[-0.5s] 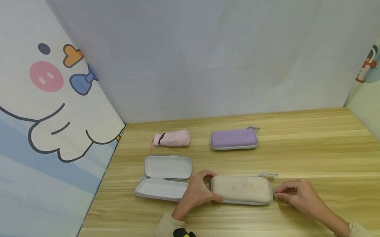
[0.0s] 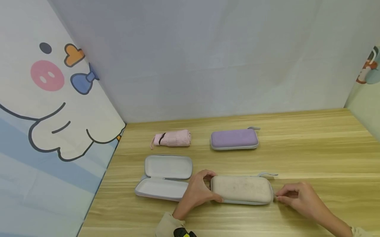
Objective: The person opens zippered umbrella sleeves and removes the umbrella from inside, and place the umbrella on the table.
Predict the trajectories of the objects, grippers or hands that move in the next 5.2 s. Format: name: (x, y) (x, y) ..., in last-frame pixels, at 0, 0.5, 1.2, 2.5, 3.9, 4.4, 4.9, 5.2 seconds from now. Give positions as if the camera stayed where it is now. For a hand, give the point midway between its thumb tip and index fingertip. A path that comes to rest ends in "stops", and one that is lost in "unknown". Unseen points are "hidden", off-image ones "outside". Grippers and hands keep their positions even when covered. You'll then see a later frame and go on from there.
right hand: (269, 194) (269, 197) (269, 200) (269, 203) (262, 209) (259, 209) stops

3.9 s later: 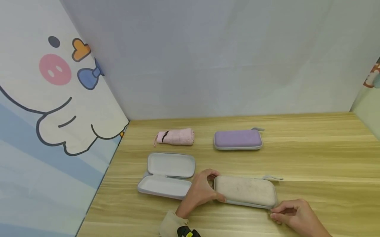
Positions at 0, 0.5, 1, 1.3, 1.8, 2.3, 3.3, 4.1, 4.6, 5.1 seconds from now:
right hand: (264, 210) (262, 209) (260, 209) (259, 209) (255, 208) (252, 207) (245, 207) (240, 207) (237, 207) (234, 207)

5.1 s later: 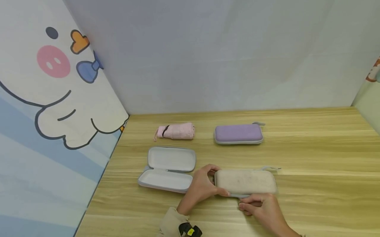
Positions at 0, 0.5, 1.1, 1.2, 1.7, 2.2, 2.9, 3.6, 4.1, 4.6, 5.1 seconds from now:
beige zippered umbrella case: (245, 183) (245, 183) (245, 183) (245, 183) (245, 183) (244, 182) (244, 181) (244, 179) stops
right hand: (234, 200) (233, 200) (229, 199) (228, 199) (226, 199) (221, 199) (219, 199) (219, 200) (220, 201) stops

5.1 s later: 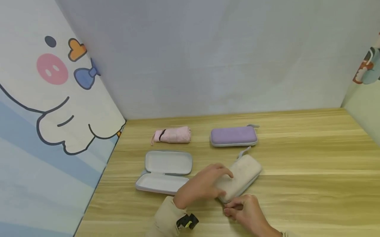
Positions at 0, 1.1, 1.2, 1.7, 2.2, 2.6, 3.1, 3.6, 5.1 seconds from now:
beige zippered umbrella case: (238, 178) (236, 180) (236, 180) (235, 180) (233, 180) (231, 179) (232, 179) (228, 178) (228, 178)
left hand: (224, 181) (235, 183) (235, 183) (234, 181) (232, 181) (230, 178) (227, 183) (224, 178) (225, 176)
right hand: (220, 205) (223, 208) (223, 208) (225, 209) (222, 210) (222, 209) (224, 209) (230, 207) (231, 206)

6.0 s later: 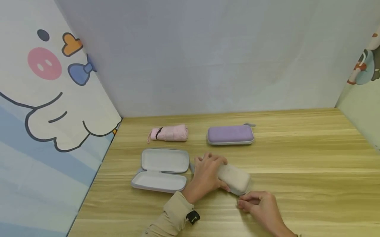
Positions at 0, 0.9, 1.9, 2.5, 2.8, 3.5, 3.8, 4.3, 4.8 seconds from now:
left hand: (224, 173) (215, 171) (208, 173) stops
right hand: (233, 197) (240, 190) (241, 189) (237, 191) (233, 190) (230, 189) (227, 189) (224, 189) (217, 189)

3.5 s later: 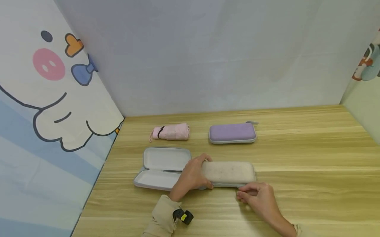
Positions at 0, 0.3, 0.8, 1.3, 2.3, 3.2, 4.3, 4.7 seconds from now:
beige zippered umbrella case: (227, 174) (227, 174) (227, 174) (227, 174) (228, 172) (229, 169) (230, 178) (231, 182)
right hand: (232, 188) (229, 188) (226, 188) (219, 188) (213, 185) (216, 179) (236, 160) (243, 158)

